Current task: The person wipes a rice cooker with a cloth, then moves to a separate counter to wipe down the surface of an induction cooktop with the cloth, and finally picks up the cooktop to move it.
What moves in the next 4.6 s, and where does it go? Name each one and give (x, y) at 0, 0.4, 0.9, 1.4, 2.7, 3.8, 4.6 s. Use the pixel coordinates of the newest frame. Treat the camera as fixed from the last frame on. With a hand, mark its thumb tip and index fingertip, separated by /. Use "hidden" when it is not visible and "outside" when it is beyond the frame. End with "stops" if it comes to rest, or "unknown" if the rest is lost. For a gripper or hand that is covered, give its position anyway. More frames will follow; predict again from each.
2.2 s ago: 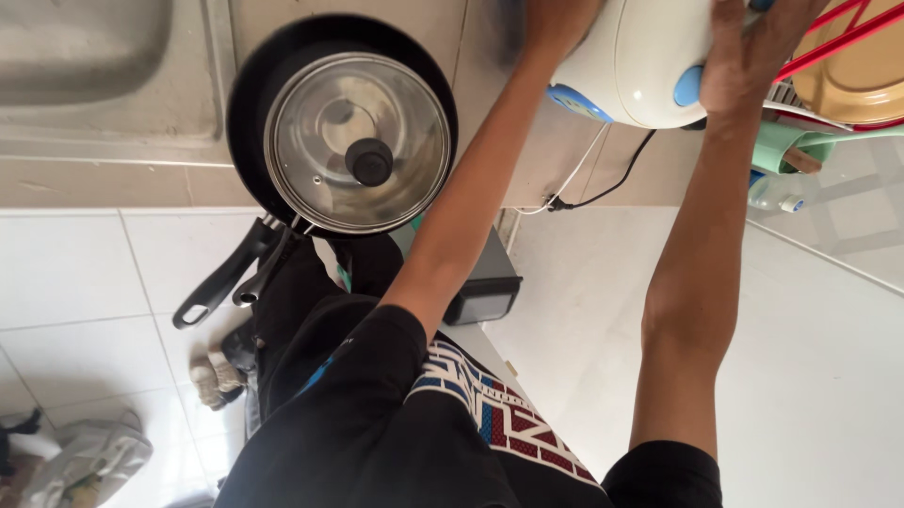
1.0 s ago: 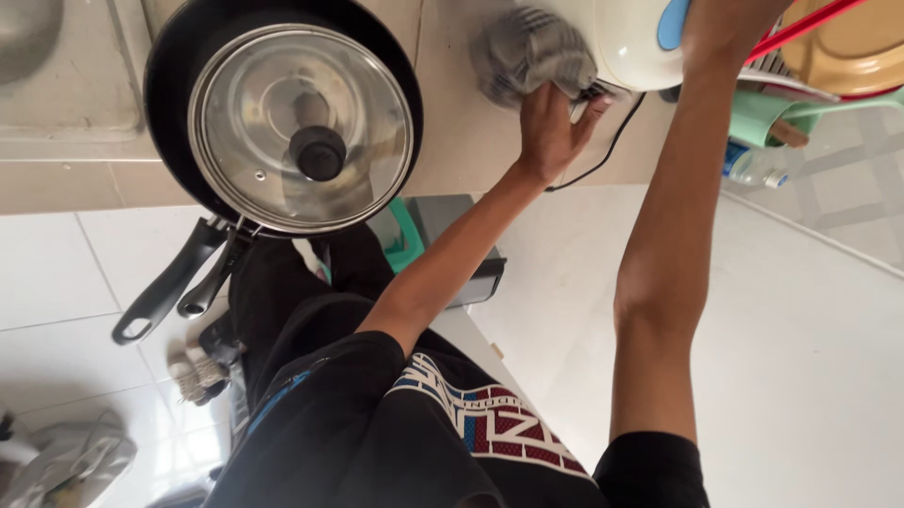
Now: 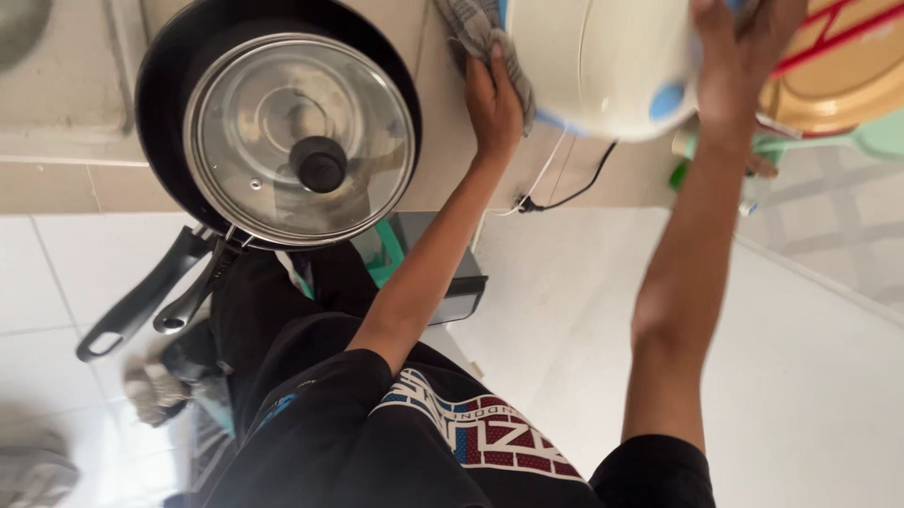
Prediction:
white and blue rice cooker: (607, 59) (614, 40) (620, 57) (657, 58) (676, 126) (710, 181) (708, 315)
grey checked cloth: (487, 45) (492, 20) (518, 29) (547, 35) (483, 130) stops
left hand: (498, 40)/(503, 31) (530, 37)/(527, 16) (587, 32)/(583, 16) (621, 65)/(611, 48) (519, 233)/(497, 225) (652, 73)/(679, 23) (614, 349)/(632, 342)
right hand: (709, 7)/outside outside (695, 19)/outside (715, 15)/outside (780, 34)/outside (566, 349)/(575, 334) outside

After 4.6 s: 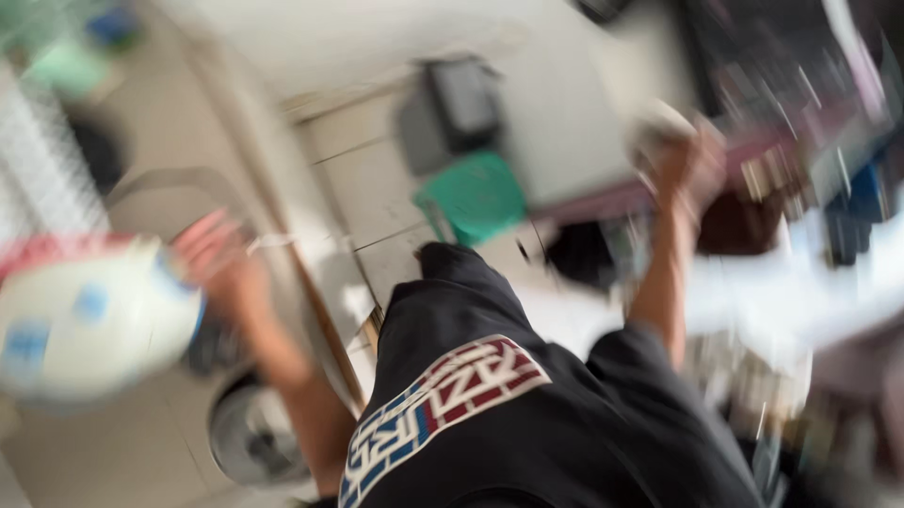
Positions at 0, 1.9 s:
beige towel: (661, 138) (76, 393)
left hand: (215, 243)/(196, 234) (119, 352)/(97, 352)

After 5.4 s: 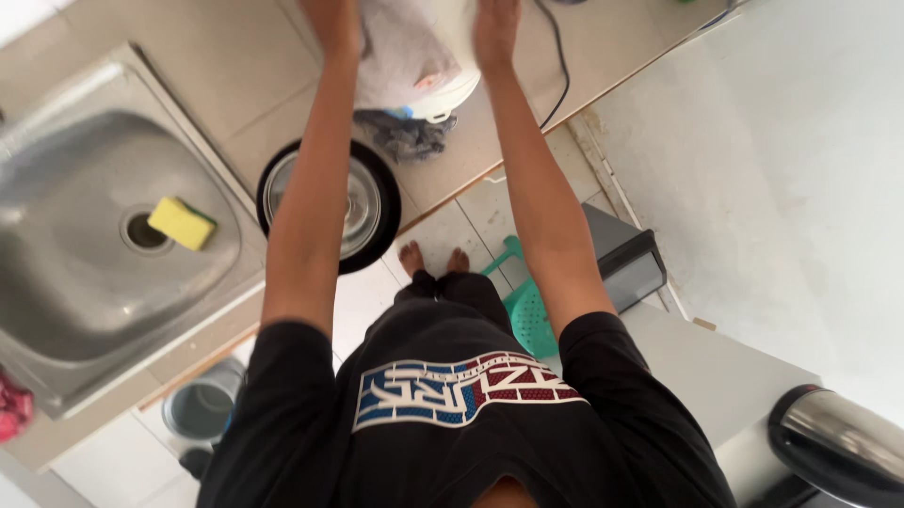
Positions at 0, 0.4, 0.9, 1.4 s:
white and blue rice cooker: (431, 56) (428, 15) (428, 30) (408, 1)
beige towel: (403, 54) (433, 117) (562, 58) (478, 7)
left hand: outside (492, 150)/(473, 131) (437, 27)/outside outside
right hand: outside (408, 187)/(399, 182) (515, 63)/(512, 55) (461, 34)/(466, 25)

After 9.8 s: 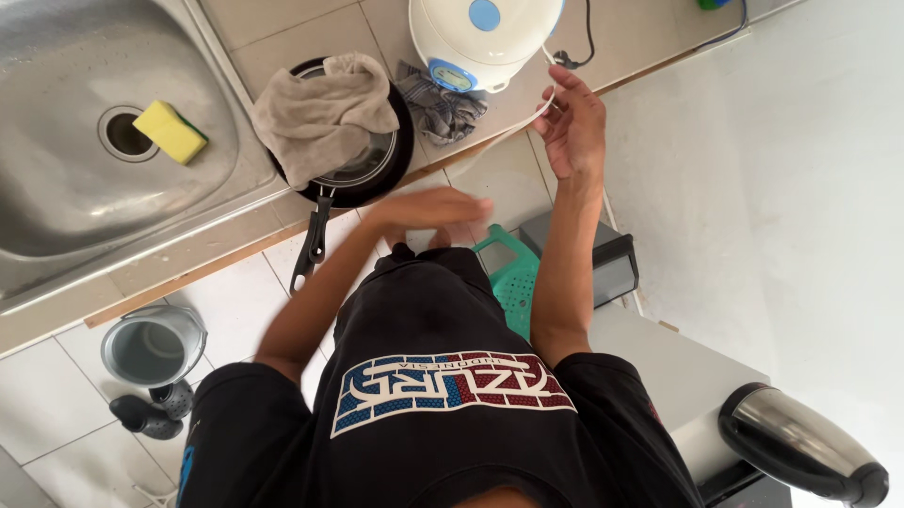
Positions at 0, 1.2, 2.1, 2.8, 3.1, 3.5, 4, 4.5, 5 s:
white and blue rice cooker: (483, 31) (483, 31) (483, 31) outside outside (496, 2) outside outside outside
white power cord: (542, 107) outside outside outside (574, 28) (489, 89) hidden hidden hidden
left hand: (480, 198)/(474, 206) outside/(547, 23) outside outside outside outside outside outside outside
right hand: (564, 90)/(553, 73) outside outside (586, 61)/(589, 44) (574, 76)/(576, 64) (472, 86)/(489, 81) (440, 44)/(491, 36) outside outside

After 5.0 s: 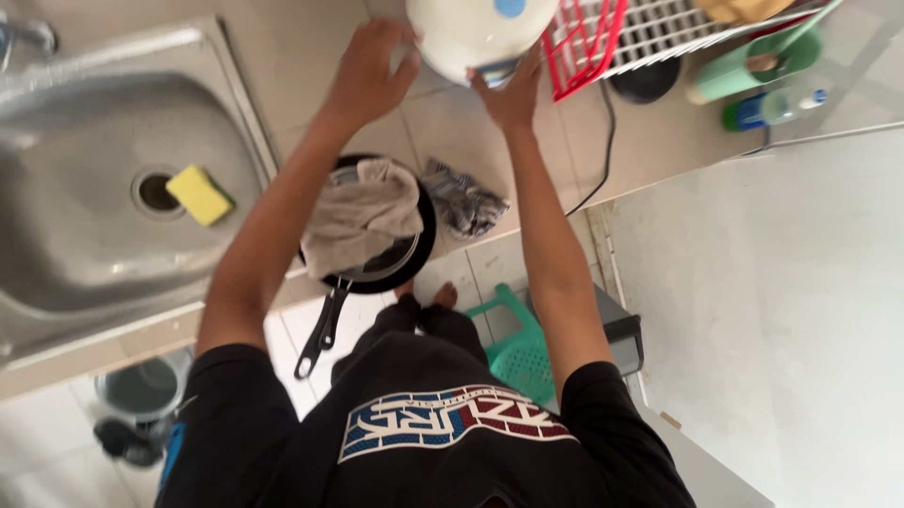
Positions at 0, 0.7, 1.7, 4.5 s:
white and blue rice cooker: (483, 31) (481, 33) outside outside
beige towel: (362, 216) (353, 193) outside outside
left hand: (409, 65)/(408, 42) (370, 239)/(352, 192) (497, 39)/outside outside
right hand: (472, 73)/(547, 38) (423, 203)/(425, 173) outside (452, 40)/(463, 24)

